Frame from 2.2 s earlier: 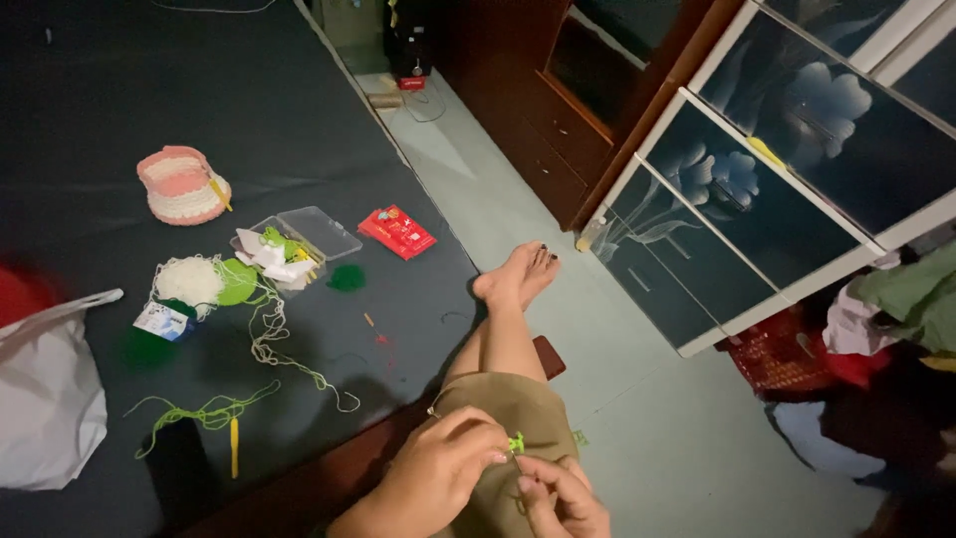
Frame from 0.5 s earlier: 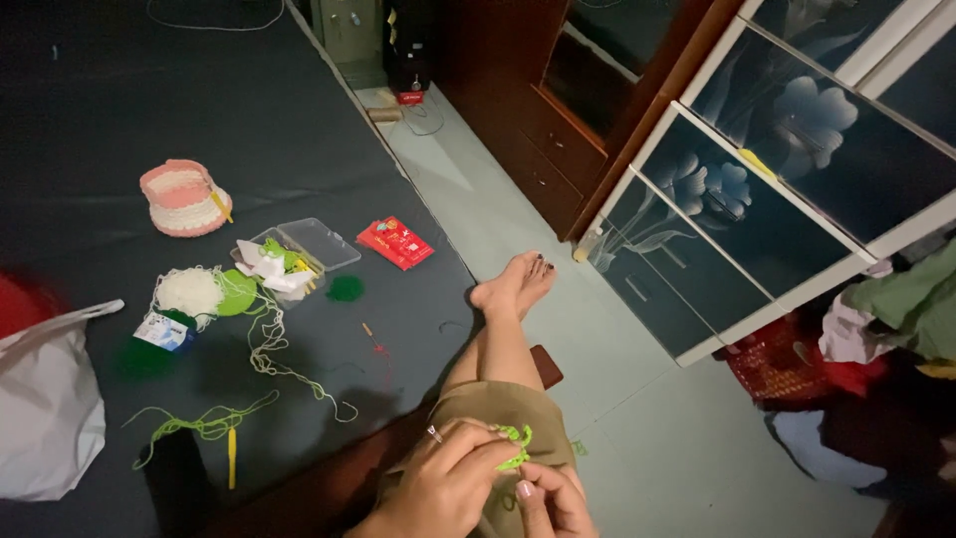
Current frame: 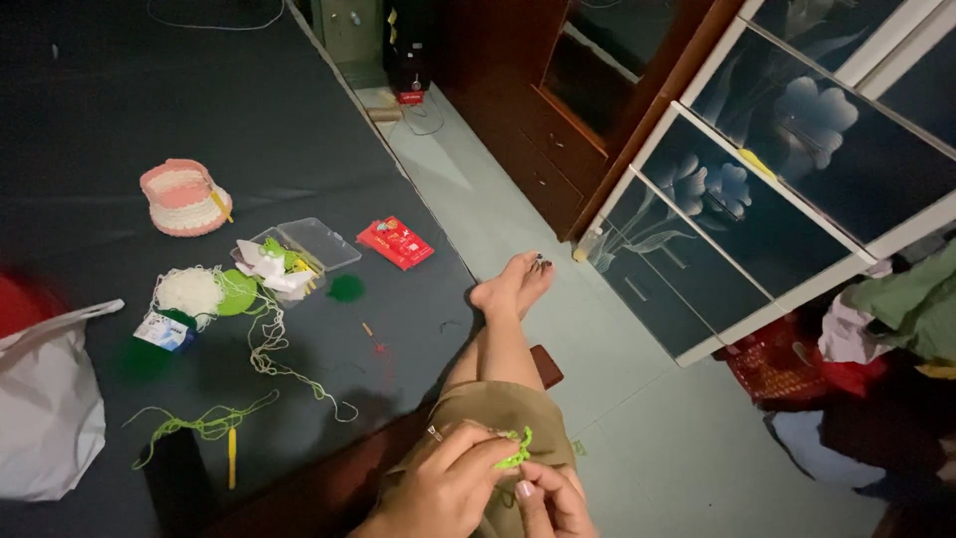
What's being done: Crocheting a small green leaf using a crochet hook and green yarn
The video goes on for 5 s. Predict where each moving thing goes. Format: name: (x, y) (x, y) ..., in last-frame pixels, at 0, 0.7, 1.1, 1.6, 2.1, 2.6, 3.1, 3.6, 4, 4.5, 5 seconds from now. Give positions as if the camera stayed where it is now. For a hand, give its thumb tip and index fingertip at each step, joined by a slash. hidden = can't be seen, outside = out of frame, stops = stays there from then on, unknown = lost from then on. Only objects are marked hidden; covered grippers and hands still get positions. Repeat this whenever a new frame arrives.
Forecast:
small green crocheted leaf with yarn tail: (515, 448) (519, 447) (527, 455) (520, 484) (523, 484) (520, 489) (513, 465) (506, 460) (508, 470) (508, 461) (511, 462)
left hand: (504, 469)/(521, 445) (513, 464)/(522, 444) (519, 470)/(527, 449) (504, 480)/(520, 474) (511, 490)/(519, 486) (511, 492)/(517, 493) (501, 473)/(517, 464) (496, 471)/(514, 447) (497, 478)/(513, 471) (494, 472)/(511, 460) (497, 471)/(514, 458)
right hand: (523, 490)/(522, 473) (525, 489)/(527, 475) (531, 487)/(544, 476) (570, 433)/(564, 437) (624, 429)/(611, 429) (713, 445)/(697, 446) (601, 468)/(594, 462) (622, 502)/(616, 494) (637, 488)/(636, 487) (527, 505)/(526, 492) (523, 506)/(520, 484)

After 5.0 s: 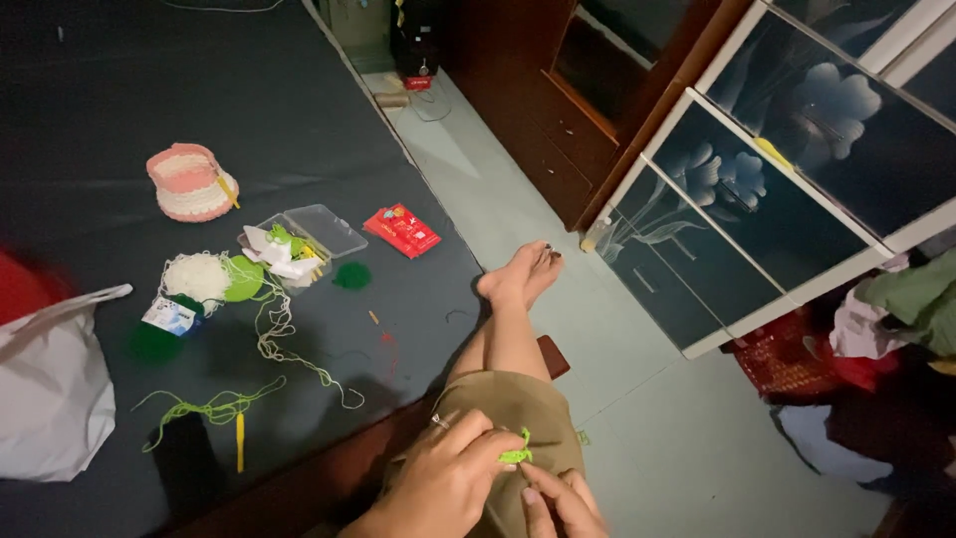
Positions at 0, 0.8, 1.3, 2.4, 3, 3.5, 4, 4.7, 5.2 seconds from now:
small green crocheted leaf with yarn tail: (517, 451) (521, 440) (523, 438) (524, 463) (520, 510) (517, 525) (523, 501) (518, 458) (520, 452)
thin metal yarn needle: (521, 466) (527, 465) (532, 461) (533, 437) hidden hidden hidden (538, 483) (523, 471)
left hand: (504, 460)/(521, 447) (512, 465)/(529, 439) (513, 459)/(531, 435) (513, 466)/(523, 455) (521, 527)/(529, 512) outside/(525, 533) (518, 518)/(526, 506) (510, 470)/(515, 452) (503, 473)/(516, 457)
right hand: (527, 494)/(525, 473) (529, 487)/(531, 469) (531, 482)/(535, 466) (551, 454)/(537, 434) (610, 386)/(609, 387) (626, 368)/(627, 373) (676, 381)/(665, 384) (547, 496)/(547, 485) (533, 495)/(531, 476)

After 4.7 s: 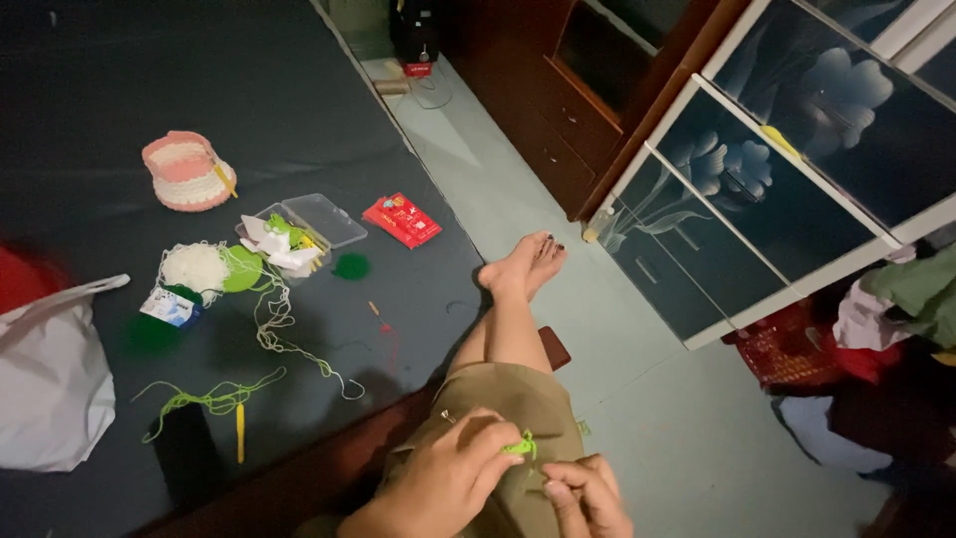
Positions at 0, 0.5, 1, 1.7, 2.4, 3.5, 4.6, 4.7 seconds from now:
thin metal yarn needle: (539, 472) (524, 460) (524, 465) (528, 462) (527, 467) hidden hidden hidden
right hand: (548, 485)/(547, 474) (533, 484)/(531, 465) (532, 484)/(529, 468) (533, 477)/(532, 466) (528, 481)/(529, 474) (526, 481)/(533, 474) stops

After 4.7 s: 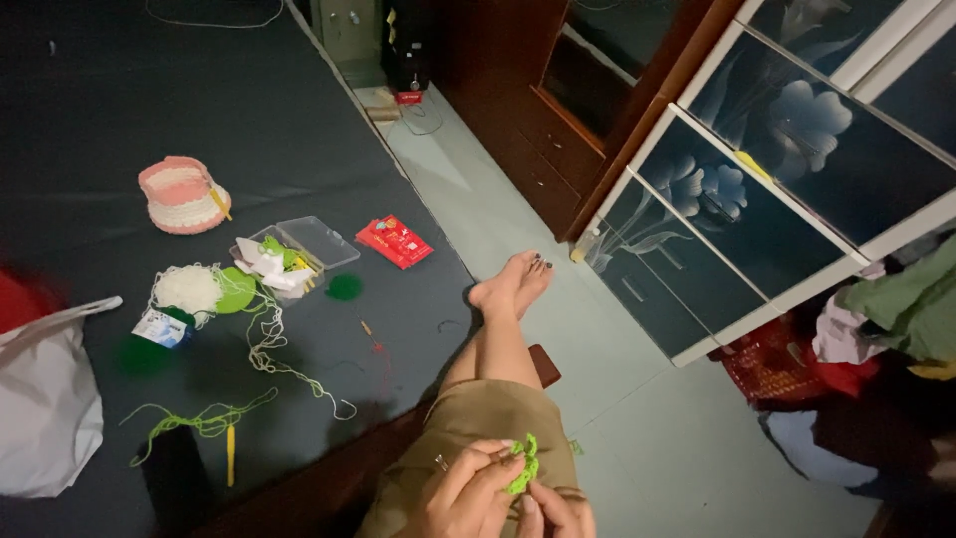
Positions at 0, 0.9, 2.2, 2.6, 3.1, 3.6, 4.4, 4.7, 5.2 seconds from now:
small green crocheted leaf with yarn tail: (523, 463) (508, 513) outside (514, 504) (513, 472) (518, 470) stops
left hand: (510, 484)/(518, 462) (509, 509)/(521, 501) outside (507, 523)/(519, 507) (505, 486)/(506, 476) (501, 492)/(509, 485) (502, 491)/(515, 485) (507, 491)/(522, 480) (502, 485)/(518, 435)
right hand: (525, 497)/(531, 489) (530, 471)/(531, 484) (633, 395)/(624, 403) (658, 404)/(640, 395) (701, 489)/(697, 480) (548, 514)/(548, 501) (533, 516)/(528, 493) (533, 513)/(529, 491) (532, 504)/(530, 485)

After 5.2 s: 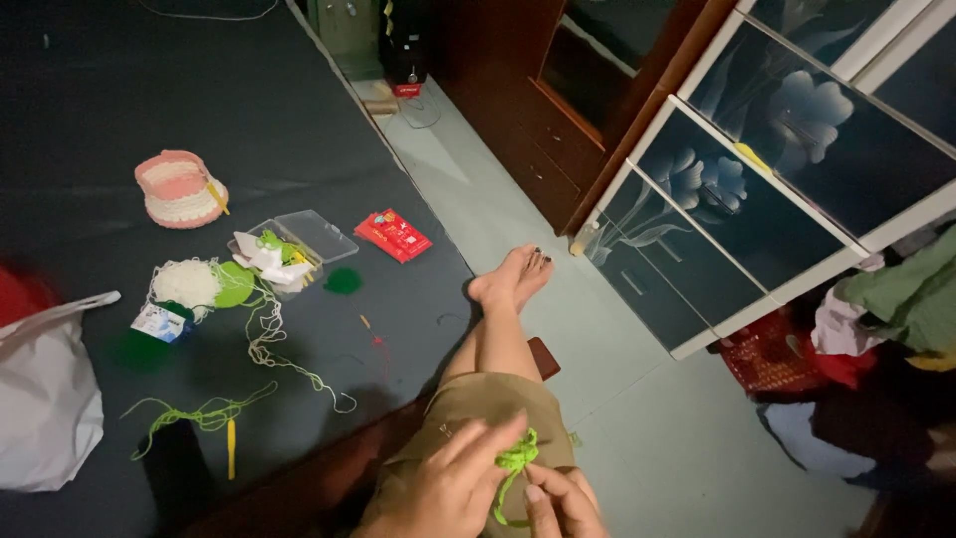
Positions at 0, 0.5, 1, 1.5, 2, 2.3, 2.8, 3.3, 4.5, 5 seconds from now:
small green crocheted leaf with yarn tail: (518, 453) (521, 459) (526, 463) (530, 464) (531, 465) (532, 464) (534, 467) (515, 481) (512, 492) (526, 460)
thin metal yarn needle: (526, 474) (527, 483) (532, 487) hidden hidden hidden hidden (530, 441) hidden hidden
left hand: (502, 472)/(518, 423) (502, 478)/(523, 462) (508, 482)/(526, 461) (515, 480)/(529, 463) (522, 474)/(530, 466) (529, 471)/(533, 466) (534, 468)/(533, 468) (505, 481)/(526, 461) (506, 501)/(516, 484) (507, 493)/(510, 436)
right hand: (531, 492)/(529, 474) (527, 499)/(528, 482) (531, 500)/(535, 486) (534, 497)/(537, 486) (535, 497)/(538, 486) (533, 496)/(537, 485) (534, 494)/(539, 484) (566, 461)/(550, 433) (620, 415)/(606, 414) (537, 483)/(536, 465)

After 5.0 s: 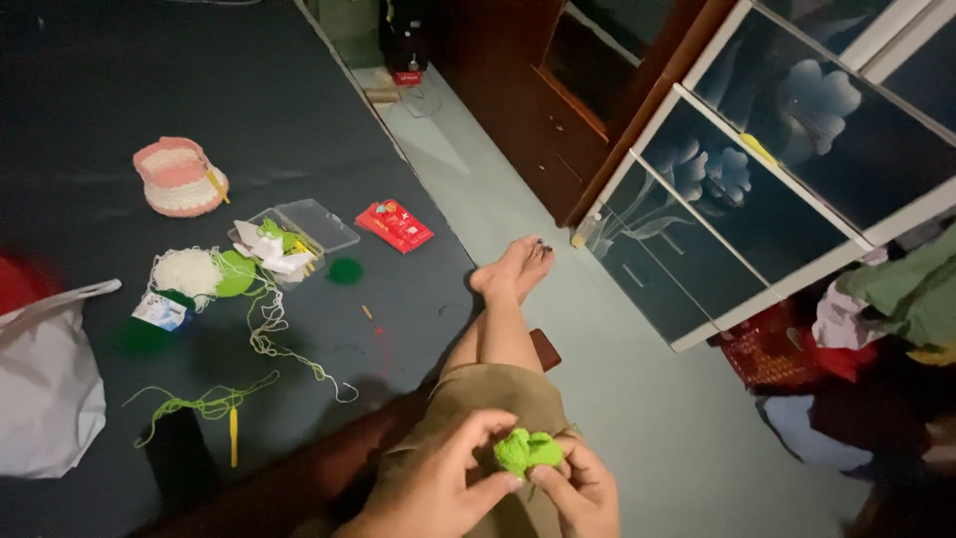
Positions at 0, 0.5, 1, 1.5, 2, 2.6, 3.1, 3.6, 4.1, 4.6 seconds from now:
small green crocheted leaf with yarn tail: (526, 451) (519, 456) (503, 461) (516, 443) (513, 447) (507, 440) (497, 445) (480, 478) outside outside
left hand: (507, 484)/(510, 428) (503, 461)/(502, 457) (497, 455)/(496, 457) (497, 478)/(509, 472) (487, 474)/(505, 446) (501, 471)/(508, 431) (502, 467)/(498, 423) (473, 500)/(484, 463) outside/(459, 525) outside
right hand: (536, 474)/(535, 456) (562, 447)/(536, 451) (515, 478)/(515, 463) (553, 477)/(537, 468) (527, 476)/(526, 467) (527, 465)/(523, 463) (517, 452)/(507, 456) (502, 478)/(492, 474) outside outside

